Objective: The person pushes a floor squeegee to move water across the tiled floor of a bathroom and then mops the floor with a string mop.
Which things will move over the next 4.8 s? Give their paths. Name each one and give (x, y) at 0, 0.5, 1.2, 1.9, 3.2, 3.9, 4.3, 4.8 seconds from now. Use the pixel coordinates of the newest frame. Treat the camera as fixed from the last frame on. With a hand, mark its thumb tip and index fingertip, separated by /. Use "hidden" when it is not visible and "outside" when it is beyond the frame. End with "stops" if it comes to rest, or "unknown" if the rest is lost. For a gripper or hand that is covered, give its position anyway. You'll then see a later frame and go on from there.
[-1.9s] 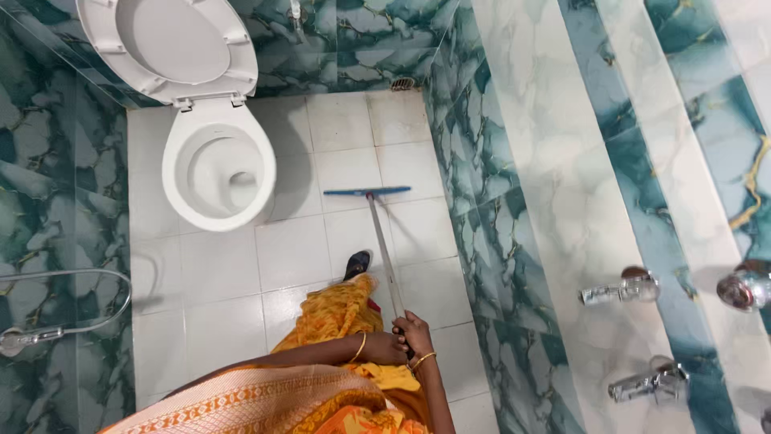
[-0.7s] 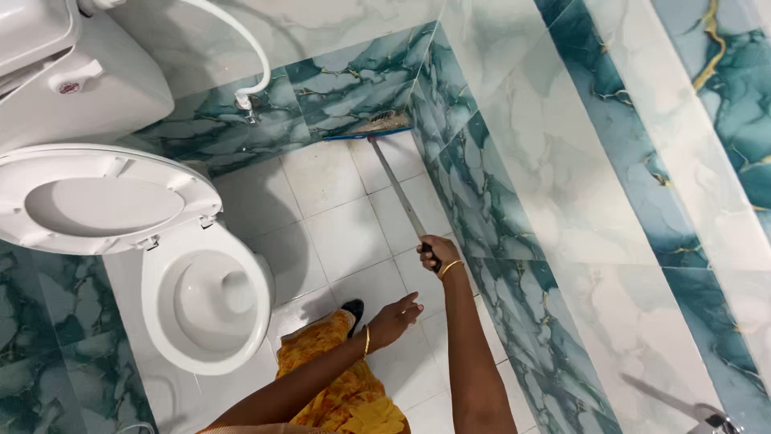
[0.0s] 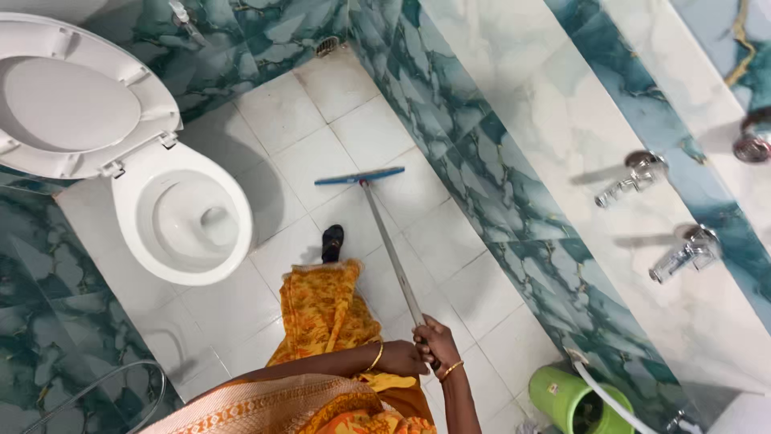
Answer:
blue floor squeegee with long grey handle: (388, 244) (395, 218) (377, 107) (425, 219) outside (561, 331) (561, 270) (599, 316)
left hand: (426, 370)/(419, 368) (435, 342)/(426, 328) (451, 195)/(433, 191) (424, 275)/(420, 289) outside (577, 298)/(567, 293) (595, 246)/(591, 245) (606, 298)/(604, 295)
right hand: (417, 328)/(416, 313) (426, 286)/(421, 286) (408, 155)/(407, 156) (422, 273)/(415, 277) outside (518, 289)/(523, 294) (526, 235)/(522, 239) (547, 293)/(556, 292)

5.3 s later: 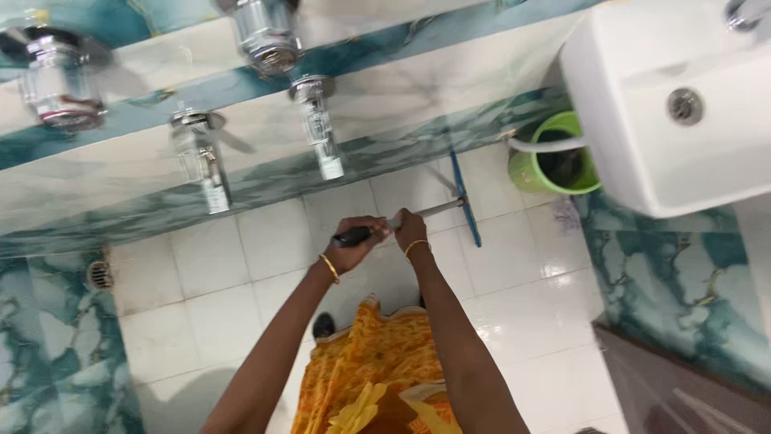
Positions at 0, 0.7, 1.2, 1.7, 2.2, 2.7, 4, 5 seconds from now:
blue floor squeegee with long grey handle: (431, 210) (307, 238) (528, 326) (581, 374) (420, 303) (388, 284) (435, 264) (404, 255)
left hand: (387, 236)/(384, 237) (268, 250)/(265, 250) (511, 372)/(511, 366) (553, 404)/(545, 398) (383, 323)/(382, 316) (397, 316)/(396, 304) (383, 315)/(389, 300) (363, 313)/(364, 304)
right hand: (396, 226)/(398, 220) (272, 241)/(277, 243) (488, 319)/(481, 315) (530, 364)/(534, 352) (375, 287)/(376, 281) (370, 285)/(363, 271) (396, 276)/(401, 269) (390, 268)/(389, 260)

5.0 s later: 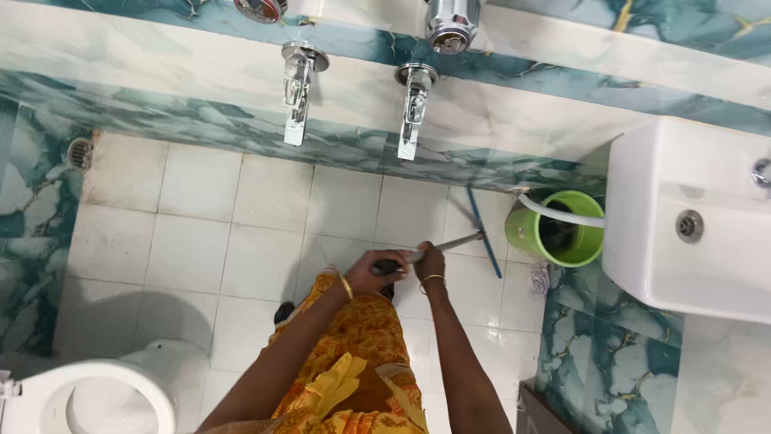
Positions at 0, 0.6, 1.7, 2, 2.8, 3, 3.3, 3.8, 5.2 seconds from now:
blue floor squeegee with long grey handle: (447, 245) (371, 209) (297, 398) (357, 415) (388, 383) (379, 384) (342, 358) (194, 346) (278, 304)
left hand: (406, 277)/(408, 270) (312, 222)/(312, 220) (385, 410)/(367, 408) outside (476, 406)/(475, 391) (478, 430)/(477, 427) outside outside outside
right hand: (418, 255)/(420, 248) (341, 224)/(338, 219) (334, 393)/(304, 367) (397, 390)/(367, 373) (430, 351)/(409, 341) (444, 343)/(429, 335) (408, 359)/(405, 352) (252, 340)/(263, 340) (341, 303)/(356, 308)

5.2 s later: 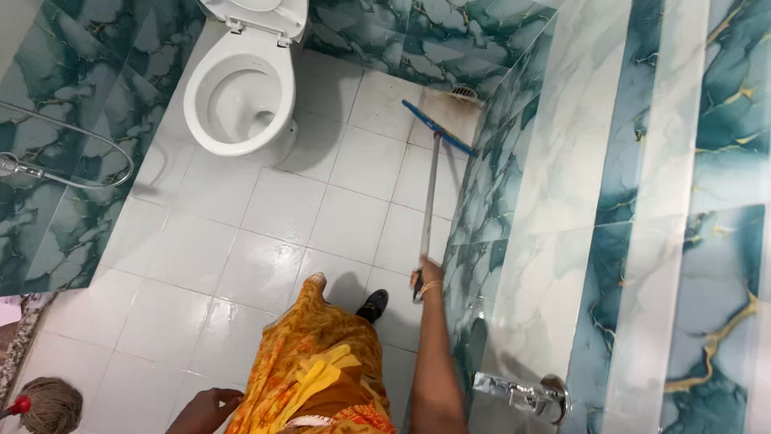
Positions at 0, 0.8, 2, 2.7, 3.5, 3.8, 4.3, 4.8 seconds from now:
blue floor squeegee with long grey handle: (430, 197) (406, 231) (396, 169) (157, 310) (166, 367) (174, 331) outside outside
left hand: (243, 397)/(244, 395) (265, 398)/(266, 397) (283, 337)/(284, 337) (302, 367)/(304, 363) (220, 314)/(224, 314) (207, 291)/(210, 286) (147, 423)/(138, 415) (129, 409)/(133, 405)
right hand: (423, 252)/(419, 265) (410, 288)/(411, 283) (426, 203)/(429, 206) (180, 255)/(187, 272) (175, 353)/(169, 354) (169, 322)/(168, 321) outside outside

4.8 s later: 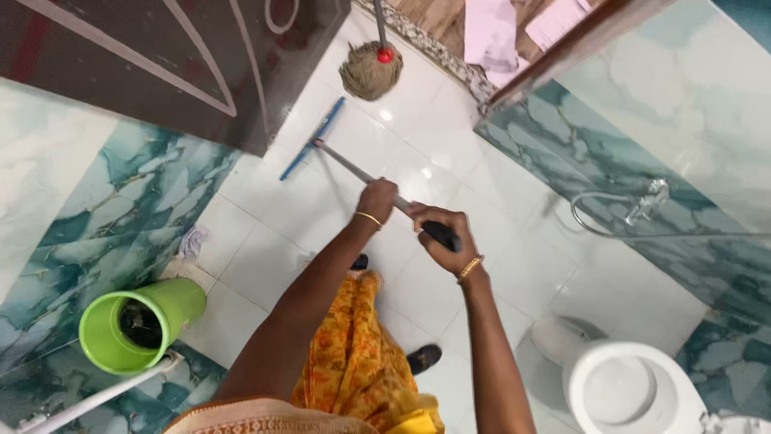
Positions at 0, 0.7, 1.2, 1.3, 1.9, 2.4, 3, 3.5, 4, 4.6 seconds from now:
blue floor squeegee with long grey handle: (365, 177) (527, 349) (500, 221) (503, 221) (514, 340) (551, 427) (532, 380) outside outside outside
left hand: (390, 193)/(391, 195) (532, 387)/(532, 389) (475, 267)/(491, 259) (471, 269)/(479, 266) (468, 353)/(476, 367) (502, 423)/(507, 428) (479, 377)/(491, 378) outside outside outside
right hand: (425, 234)/(417, 228) outside (500, 304)/(502, 299) (490, 297)/(489, 299) outside outside outside outside outside outside

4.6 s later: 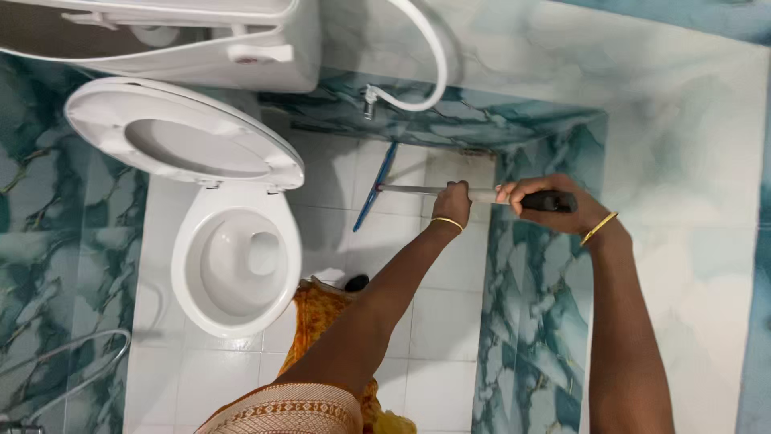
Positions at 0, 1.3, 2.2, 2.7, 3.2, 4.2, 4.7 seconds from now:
blue floor squeegee with long grey handle: (430, 190) (411, 242) (450, 279) (449, 319) (457, 221) (431, 301) (469, 246)
left hand: (468, 199)/(464, 198) (392, 325)/(422, 309) (431, 378)/(462, 350) outside/(462, 417) (465, 335)/(465, 293) (435, 420)/(435, 410) (472, 390)/(473, 347)
right hand: (522, 218)/(519, 213) (417, 325)/(414, 334) (470, 367)/(464, 375) (464, 400)/(464, 412) (468, 283)/(469, 293) (437, 369)/(439, 386) (478, 308)/(475, 320)

